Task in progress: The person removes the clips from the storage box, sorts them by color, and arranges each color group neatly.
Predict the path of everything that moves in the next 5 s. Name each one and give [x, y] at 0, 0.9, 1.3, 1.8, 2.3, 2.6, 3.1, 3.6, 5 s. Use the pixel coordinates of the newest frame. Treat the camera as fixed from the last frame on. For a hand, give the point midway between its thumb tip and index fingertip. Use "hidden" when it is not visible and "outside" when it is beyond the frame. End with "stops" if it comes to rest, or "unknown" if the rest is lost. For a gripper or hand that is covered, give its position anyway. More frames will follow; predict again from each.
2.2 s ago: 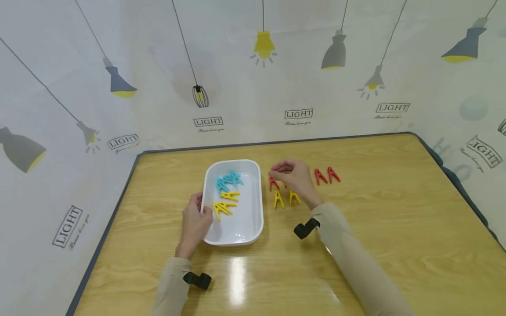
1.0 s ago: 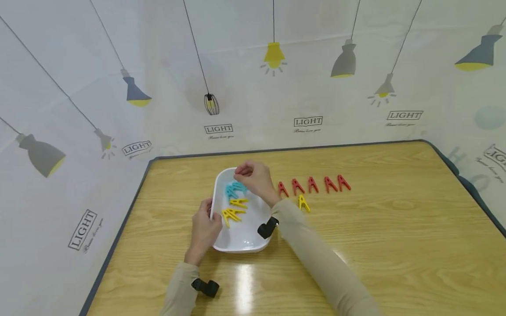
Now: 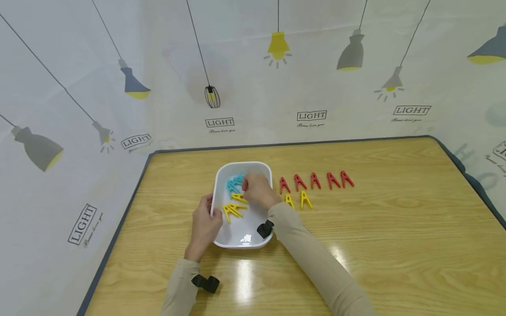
yellow clothespin: [239, 198] [231, 180] [240, 177] [260, 175] [281, 176] [298, 179] [316, 188] [320, 195] [319, 198]
right hand: [247, 191] [240, 178] [249, 176] [268, 175] [289, 175] [304, 178] [322, 188] [324, 196] [306, 179]

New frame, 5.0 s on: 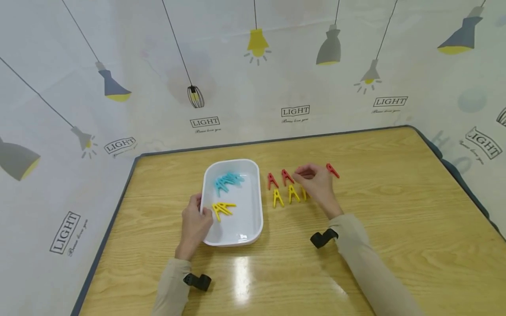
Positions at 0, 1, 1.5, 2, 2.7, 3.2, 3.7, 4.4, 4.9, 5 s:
yellow clothespin: [225, 207] [225, 207] [225, 207] [225, 207] [225, 206] [218, 192] [212, 180] [235, 171] [250, 167] [254, 167]
right hand: [293, 173] [251, 172] [231, 167] [224, 177] [231, 202] [225, 190] [220, 177] [244, 170] [258, 167] [261, 167]

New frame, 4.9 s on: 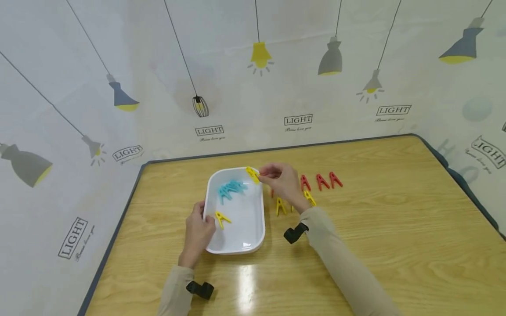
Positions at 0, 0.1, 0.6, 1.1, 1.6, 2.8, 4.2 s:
yellow clothespin: [253, 175] [257, 175] [284, 178] [306, 183] [318, 187] [327, 197] [329, 197]
right hand: [260, 175] [264, 175] [289, 177] [310, 183] [321, 188] [330, 193] [253, 176]

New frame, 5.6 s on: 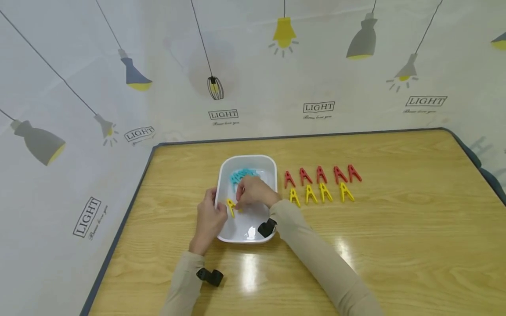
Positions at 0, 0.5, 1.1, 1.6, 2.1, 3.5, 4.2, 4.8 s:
yellow clothespin: [232, 206] [232, 203] [234, 181] [248, 175] [269, 171] [342, 183] [360, 189] [360, 191]
right hand: [239, 202] [243, 200] [247, 179] [260, 175] [280, 171] [348, 185] [364, 194] [351, 174]

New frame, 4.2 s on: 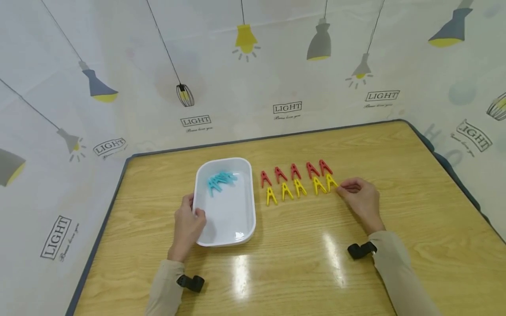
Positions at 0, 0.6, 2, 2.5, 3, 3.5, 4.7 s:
light blue clothespin: [214, 185] [214, 185] [214, 185] [214, 185] [214, 185] [213, 185] [220, 171]
right hand: [336, 186] [322, 168] [230, 164] [217, 168] [217, 182] [219, 186] [230, 171]

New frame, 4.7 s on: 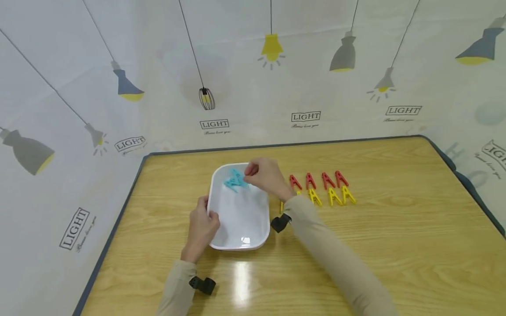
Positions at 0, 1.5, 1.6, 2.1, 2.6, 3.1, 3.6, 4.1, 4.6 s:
light blue clothespin: [236, 176] [289, 203] [291, 210] [290, 222] [289, 223] [289, 223] [289, 223] hidden hidden
right hand: [246, 176] [299, 207] [299, 212] [297, 226] [295, 219] [278, 199] [258, 190] [240, 179] [233, 166]

